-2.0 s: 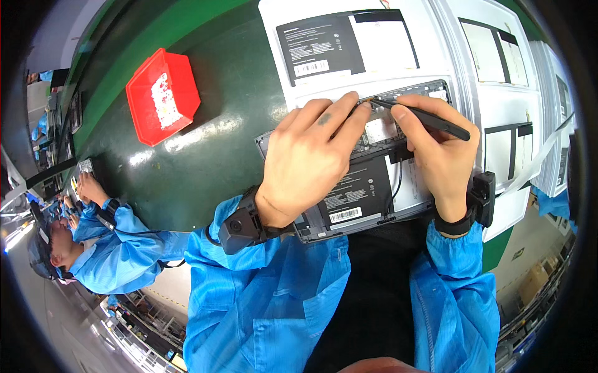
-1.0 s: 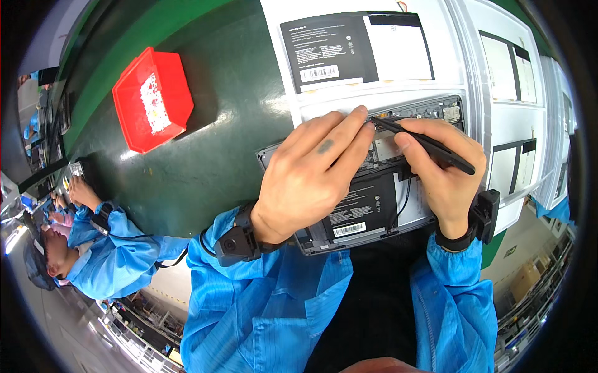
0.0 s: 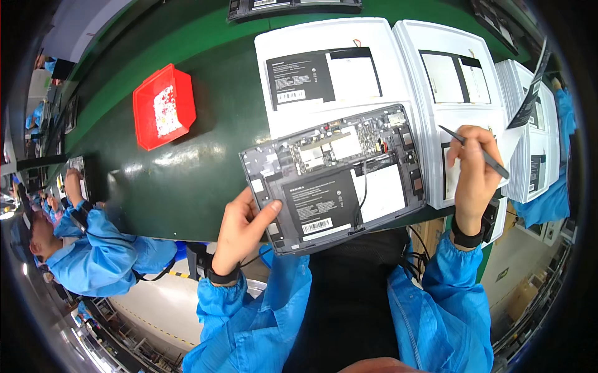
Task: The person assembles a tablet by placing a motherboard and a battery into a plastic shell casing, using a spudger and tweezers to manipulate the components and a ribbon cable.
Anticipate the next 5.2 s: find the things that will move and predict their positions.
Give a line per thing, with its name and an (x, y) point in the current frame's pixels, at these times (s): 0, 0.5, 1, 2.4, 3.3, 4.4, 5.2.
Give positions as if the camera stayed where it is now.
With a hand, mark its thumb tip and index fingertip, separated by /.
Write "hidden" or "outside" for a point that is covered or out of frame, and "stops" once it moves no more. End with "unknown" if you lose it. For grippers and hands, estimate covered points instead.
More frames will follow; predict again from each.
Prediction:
black tweezers: (475, 151) (474, 177) (465, 183) (396, 209) (381, 172) (388, 181) (393, 169)
open tablet with battery and motherboard: (334, 177) outside outside hidden hidden hidden hidden
left hand: (275, 206)/(275, 187) outside outside (341, 168)/(338, 146) (321, 167)/(327, 155) (319, 170)/(329, 164) (320, 167)/(323, 151)
right hand: (468, 139)/(462, 132) (468, 164)/(461, 167) (456, 165)/(457, 169) (367, 201)/(378, 188) (352, 171)/(359, 154) (357, 182)/(363, 166) (367, 166)/(370, 151)

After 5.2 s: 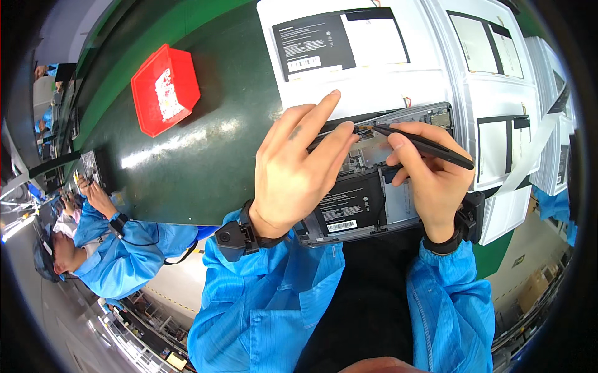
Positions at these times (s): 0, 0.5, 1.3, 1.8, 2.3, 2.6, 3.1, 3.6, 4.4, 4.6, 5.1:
black tweezers: (424, 146) (427, 139) (423, 136) (424, 132) (428, 133) (427, 134) (424, 134) (421, 133) (409, 150) (407, 149) (420, 140)
left hand: (341, 141)/(343, 123) (347, 138)/(349, 128) (351, 139)/(349, 128) (347, 129)/(338, 116) (350, 132)/(350, 121) (350, 135)/(350, 123) (349, 131)/(346, 119) (341, 143)/(360, 127) (332, 154)/(352, 135) stops
right hand: (395, 141)/(399, 124) (397, 136)/(400, 123) (394, 133)/(397, 122) (394, 129)/(396, 118) (401, 129)/(402, 118) (397, 130)/(400, 119) (394, 130)/(397, 119) (391, 131)/(395, 118) (378, 147)/(384, 129) (375, 144)/(380, 126) (387, 136)/(393, 124)

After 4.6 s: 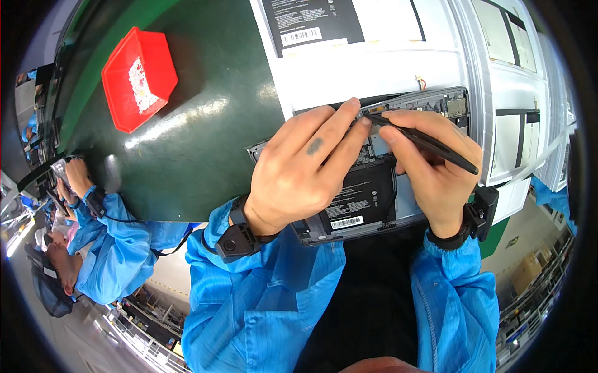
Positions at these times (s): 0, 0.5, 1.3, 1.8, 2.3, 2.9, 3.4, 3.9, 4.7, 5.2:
black tweezers: (422, 143) (438, 133) (527, 176) (512, 138) (510, 150) (509, 140) (535, 168) (494, 191) (429, 121) (427, 130)
open tablet with battery and motherboard: (364, 166) (363, 165) (346, 156) outside outside stops
open tablet with battery and motherboard: hidden hidden hidden hidden hidden hidden (460, 106) (380, 157) (380, 152) (378, 152)
left hand: (335, 141)/(358, 122) (333, 142)/(359, 121) (241, 171)/(240, 134) outside unknown
right hand: (386, 134)/(393, 114) (401, 126)/(407, 112) (507, 164)/(518, 149) (501, 126)/(505, 123) (492, 129)/(499, 126) (494, 123)/(500, 121) (526, 177)/(532, 153) (462, 179)/(478, 164) (397, 120)/(405, 100) (394, 123)/(403, 103)

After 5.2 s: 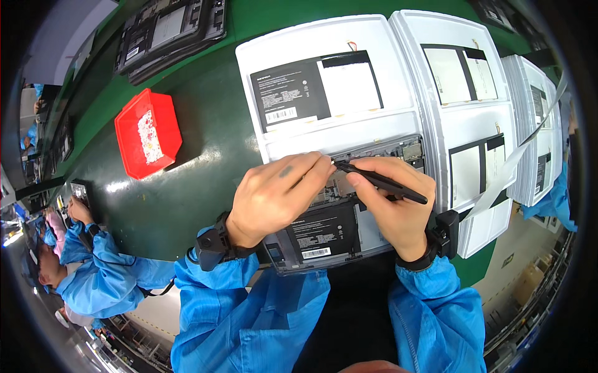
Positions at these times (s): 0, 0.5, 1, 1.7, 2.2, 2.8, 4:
black tweezers: (381, 182) (378, 182) (380, 179) (395, 187) (360, 175) stops
open tablet with battery and motherboard: (341, 203) (340, 203) (341, 204) (350, 205) (381, 208) (382, 209) (378, 211)
left hand: (323, 173)/(324, 163) (322, 171)/(325, 160) (323, 171)/(327, 160) (315, 174)/(324, 161) (309, 164)/(313, 156) (313, 162)/(315, 154) (307, 160)/(309, 153)
right hand: (354, 180)/(360, 163) (351, 179)/(355, 162) (352, 176)/(358, 160) (355, 185)/(360, 167) (344, 181)/(344, 161) (344, 181)/(343, 162) (340, 182)/(338, 163)

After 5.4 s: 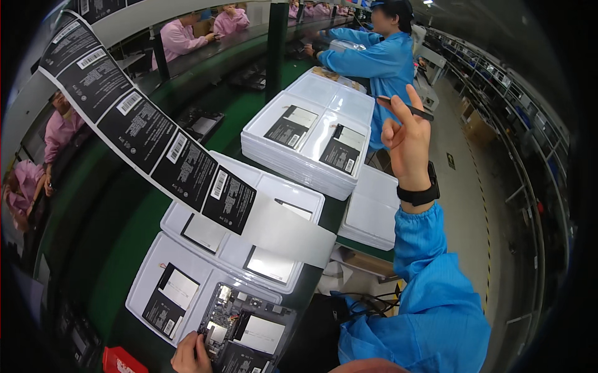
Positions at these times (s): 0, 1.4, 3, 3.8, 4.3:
black tweezers: (406, 108) (235, 326) (228, 309) (227, 307) (224, 303)
open tablet with battery and motherboard: (245, 336) (235, 346) (226, 350) (225, 350) (230, 349)
left hand: (198, 338)/(195, 335) (160, 364)/(157, 359) (210, 334)/(199, 331) (207, 333)/(197, 331) (205, 330)/(203, 327)
right hand: (396, 100)/(407, 90) (232, 343)/(222, 334) (221, 319)/(216, 310) (219, 318)/(215, 310) (216, 314)/(215, 308)

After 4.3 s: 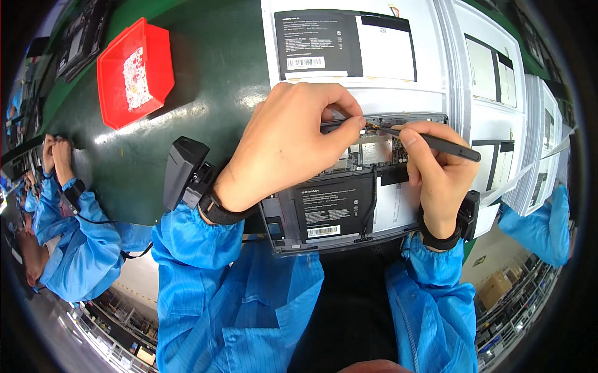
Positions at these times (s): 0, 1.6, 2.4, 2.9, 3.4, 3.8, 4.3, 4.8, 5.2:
black tweezers: (431, 143) (431, 139) (429, 135) (428, 135) (416, 152) (410, 150) (422, 140) (422, 143) (496, 172)
open tablet with battery and motherboard: (353, 182) (356, 181) (355, 182) (351, 184) (352, 181) (351, 177) (353, 184) (344, 179) (299, 158)
left hand: (355, 125)/(348, 116) (353, 133)/(355, 119) (349, 127)/(342, 115) (344, 137)/(357, 122) (331, 150)/(357, 133) (331, 148)/(354, 133) (323, 146)/(350, 126) (264, 205)/(257, 170) (183, 170)/(183, 128)
right hand: (403, 135)/(404, 124) (401, 131)/(404, 121) (399, 127)/(402, 117) (402, 126)/(405, 116) (384, 149)/(391, 131) (385, 146)/(391, 129) (393, 133)/(394, 124) (395, 136)/(397, 125) (484, 160)/(486, 147)

